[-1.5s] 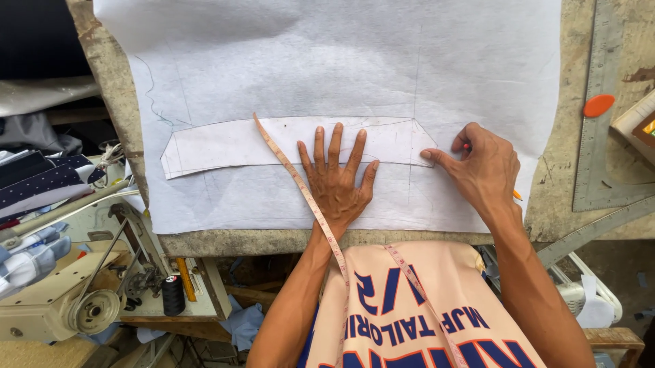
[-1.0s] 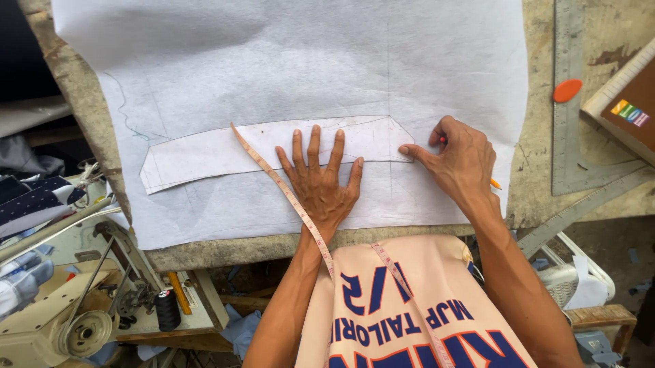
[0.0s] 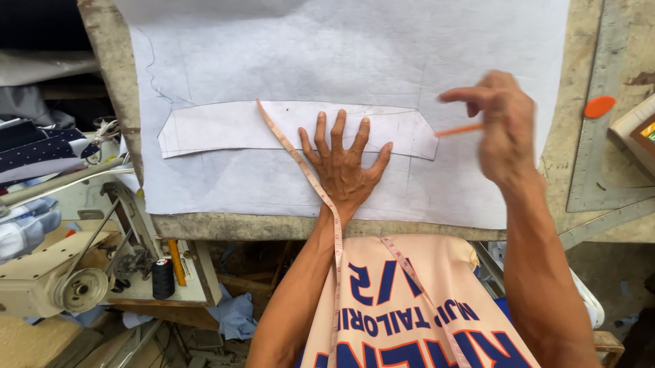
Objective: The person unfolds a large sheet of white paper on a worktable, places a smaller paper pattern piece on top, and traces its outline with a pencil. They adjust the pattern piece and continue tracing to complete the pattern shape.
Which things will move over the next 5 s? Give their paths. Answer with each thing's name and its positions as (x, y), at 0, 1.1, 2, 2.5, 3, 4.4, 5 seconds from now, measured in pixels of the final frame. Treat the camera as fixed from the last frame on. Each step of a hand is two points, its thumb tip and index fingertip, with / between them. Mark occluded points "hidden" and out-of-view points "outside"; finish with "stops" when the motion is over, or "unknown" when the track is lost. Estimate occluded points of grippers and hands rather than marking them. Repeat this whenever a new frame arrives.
orange pencil: (466, 129) (340, 99) (421, 107) (468, 117) (498, 196) (468, 178) (463, 183)
right hand: (496, 94)/(444, 98) (350, 99)/(346, 102) (440, 114)/(420, 113) (484, 130)/(475, 130) (521, 206)/(521, 216) (472, 189)/(462, 178) (471, 200)/(466, 180)

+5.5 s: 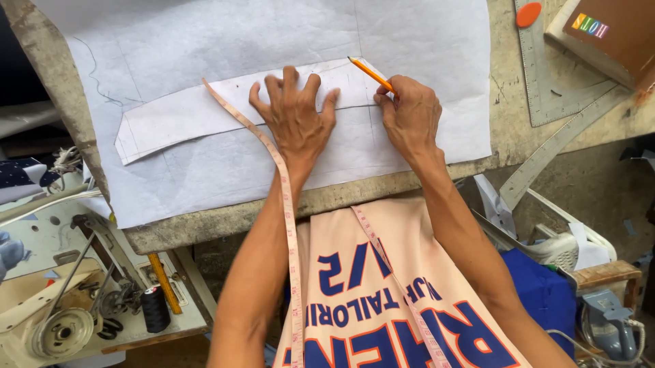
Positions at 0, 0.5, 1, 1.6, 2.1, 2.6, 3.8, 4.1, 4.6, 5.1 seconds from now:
white paper collar pattern piece: (249, 101) (249, 101) (249, 101) (249, 101) (249, 101) (249, 101) (330, 264) (359, 283) (298, 313) (223, 347)
orange pencil: (374, 76) (383, 79) (384, 149) (378, 132) (306, 131) (204, 214) (421, 236) (459, 220) (376, 257) (253, 257)
left hand: (334, 93)/(316, 90) (301, 78)/(358, 83) (311, 78)/(361, 79) (331, 81)/(360, 82) (338, 83)/(363, 90) (317, 68)/(357, 73) (331, 260)/(333, 249) (334, 287)/(295, 300) (251, 314)/(260, 304) outside
right hand: (381, 95)/(383, 97) (379, 96)/(383, 96) (375, 161)/(390, 143) (361, 136)/(358, 147) (282, 123)/(281, 143) (181, 222)/(169, 204) (416, 247)/(406, 249) (433, 242)/(453, 244) (354, 273)/(353, 261) (227, 294)/(239, 278)

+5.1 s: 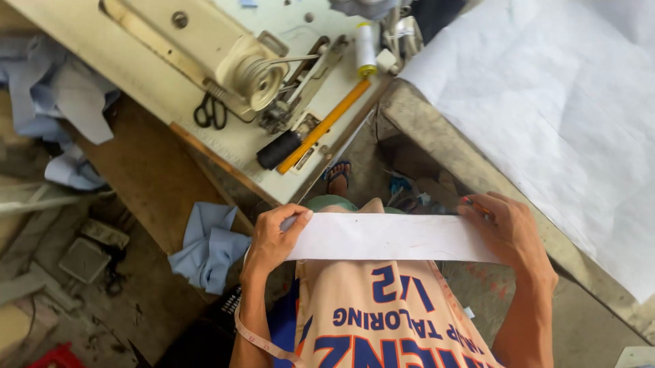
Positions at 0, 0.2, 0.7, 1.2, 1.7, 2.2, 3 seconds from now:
white paper collar pattern piece: (376, 236) (377, 242) outside outside stops
orange pencil: (473, 205) (446, 214) outside outside (549, 224) (314, 169) (301, 179)
left hand: (311, 213)/(312, 217) (305, 217)/(304, 221) (521, 147)/(525, 125) (573, 191)/(570, 143) (569, 244)/(570, 224) (308, 181)/(306, 172) (230, 127)/(194, 126)
right hand: (466, 208)/(465, 207) (439, 230)/(441, 222) outside outside (589, 217)/(568, 219) (538, 192)/(536, 188) (459, 192)/(462, 181)

